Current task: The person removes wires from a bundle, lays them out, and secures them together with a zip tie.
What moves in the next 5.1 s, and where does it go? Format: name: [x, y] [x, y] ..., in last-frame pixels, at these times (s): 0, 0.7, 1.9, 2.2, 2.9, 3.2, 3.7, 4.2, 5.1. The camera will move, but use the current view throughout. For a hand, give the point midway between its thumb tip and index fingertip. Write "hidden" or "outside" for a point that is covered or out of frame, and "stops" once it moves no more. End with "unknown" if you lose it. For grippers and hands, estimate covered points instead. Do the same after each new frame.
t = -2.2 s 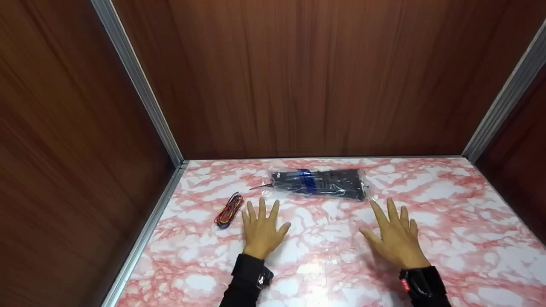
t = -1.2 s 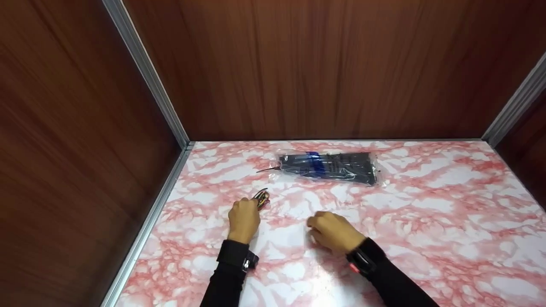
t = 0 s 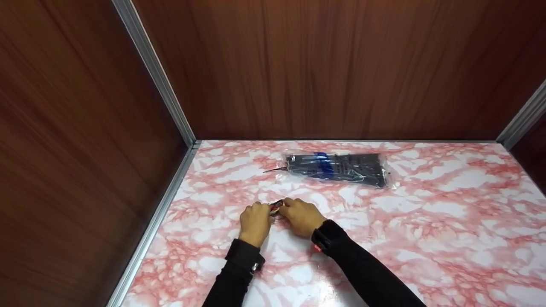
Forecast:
bundle of multicolored wires: [276, 207] [288, 209] [284, 201] [288, 202] [283, 202] [286, 207] [288, 206] [284, 207] [259, 199]
red wire: hidden hidden [291, 222] [293, 223] [315, 228] [311, 234] [313, 251] [319, 252] [312, 221]
left hand: [275, 212] [288, 212] [280, 209] [283, 210] [281, 214] [280, 214] [286, 213] [292, 226] [272, 215]
right hand: [289, 214] [300, 220] [306, 229] [311, 227] [326, 236] [321, 236] [313, 213] [315, 212] [367, 219]

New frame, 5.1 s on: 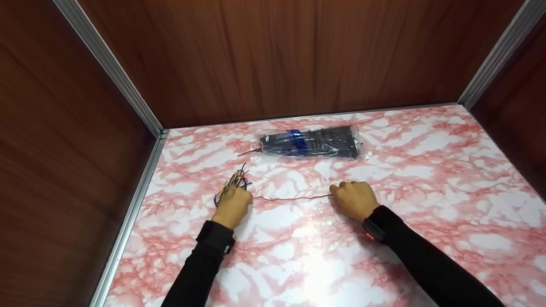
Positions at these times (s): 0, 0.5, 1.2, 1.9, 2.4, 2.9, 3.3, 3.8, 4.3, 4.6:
red wire: [290, 199] [296, 200] [291, 205] [301, 212] [308, 213] [316, 207] [320, 210] [314, 213] [316, 206] [315, 217]
left hand: [250, 198] [249, 199] [245, 193] [254, 191] [255, 194] [256, 207] [258, 209] [252, 207] [251, 209] [247, 216]
right hand: [343, 191] [351, 198] [354, 215] [362, 230] [373, 235] [389, 213] [394, 209] [383, 222] [393, 213] [391, 217]

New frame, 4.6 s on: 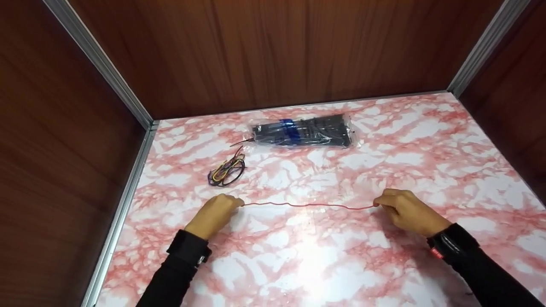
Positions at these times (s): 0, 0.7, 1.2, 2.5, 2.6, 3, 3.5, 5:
red wire: [309, 205] [311, 197] [310, 194] [308, 198] [309, 199] stops
left hand: [241, 206] [254, 192] [244, 196] [239, 199] [241, 200] [244, 200] [243, 200] [242, 195]
right hand: [382, 203] [378, 198] [379, 192] [381, 195] [381, 196] [381, 196] [383, 203] [380, 195]

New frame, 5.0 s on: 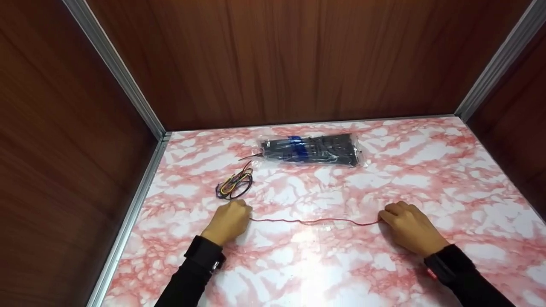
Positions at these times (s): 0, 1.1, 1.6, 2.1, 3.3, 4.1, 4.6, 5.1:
bundle of multicolored wires: [235, 184] [244, 182] [257, 185] [274, 169] [322, 179] stops
black wire: hidden hidden hidden [263, 188] [260, 194] [289, 194] [311, 203] [319, 217]
left hand: [249, 209] [259, 188] [264, 193] [252, 195] [247, 199] [243, 201] [249, 207] [250, 216]
right hand: [386, 216] [290, 190] [276, 188] [286, 176] unknown

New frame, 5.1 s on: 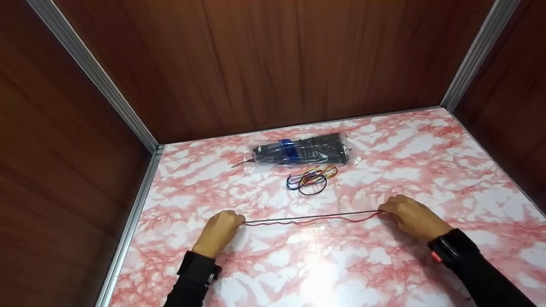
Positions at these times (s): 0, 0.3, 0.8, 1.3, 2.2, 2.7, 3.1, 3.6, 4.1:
bundle of multicolored wires: [311, 179] [311, 179] [311, 179] [311, 179] [315, 178] [319, 179] [313, 183] [316, 180] [335, 165]
left hand: [244, 222] [243, 225] [243, 225] [244, 224] [304, 186] [311, 182] [302, 185] [284, 185] [270, 183]
right hand: [387, 211] [393, 213] [393, 214] [392, 213] [377, 217] [335, 186] [327, 188] [340, 175] [346, 168]

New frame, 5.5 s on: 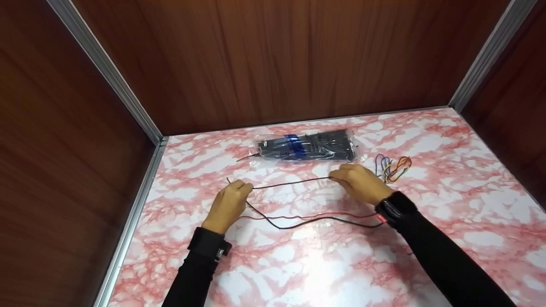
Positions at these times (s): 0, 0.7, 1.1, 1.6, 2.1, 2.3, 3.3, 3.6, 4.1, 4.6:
bundle of multicolored wires: [392, 169] [392, 169] [392, 169] [392, 169] [392, 169] [392, 169] [378, 162] [350, 177] [325, 191] [322, 191]
black wire: [291, 182] [314, 210] [318, 224] [318, 218] [320, 217] stops
left hand: [253, 189] [240, 212] [243, 225] [249, 220] [249, 220] [248, 219] [255, 211] [273, 196] [305, 188] [301, 184]
right hand: [335, 178] [393, 204] [400, 220] [396, 214] [397, 215] [397, 203] [381, 168] [357, 177] [333, 188] [329, 188]

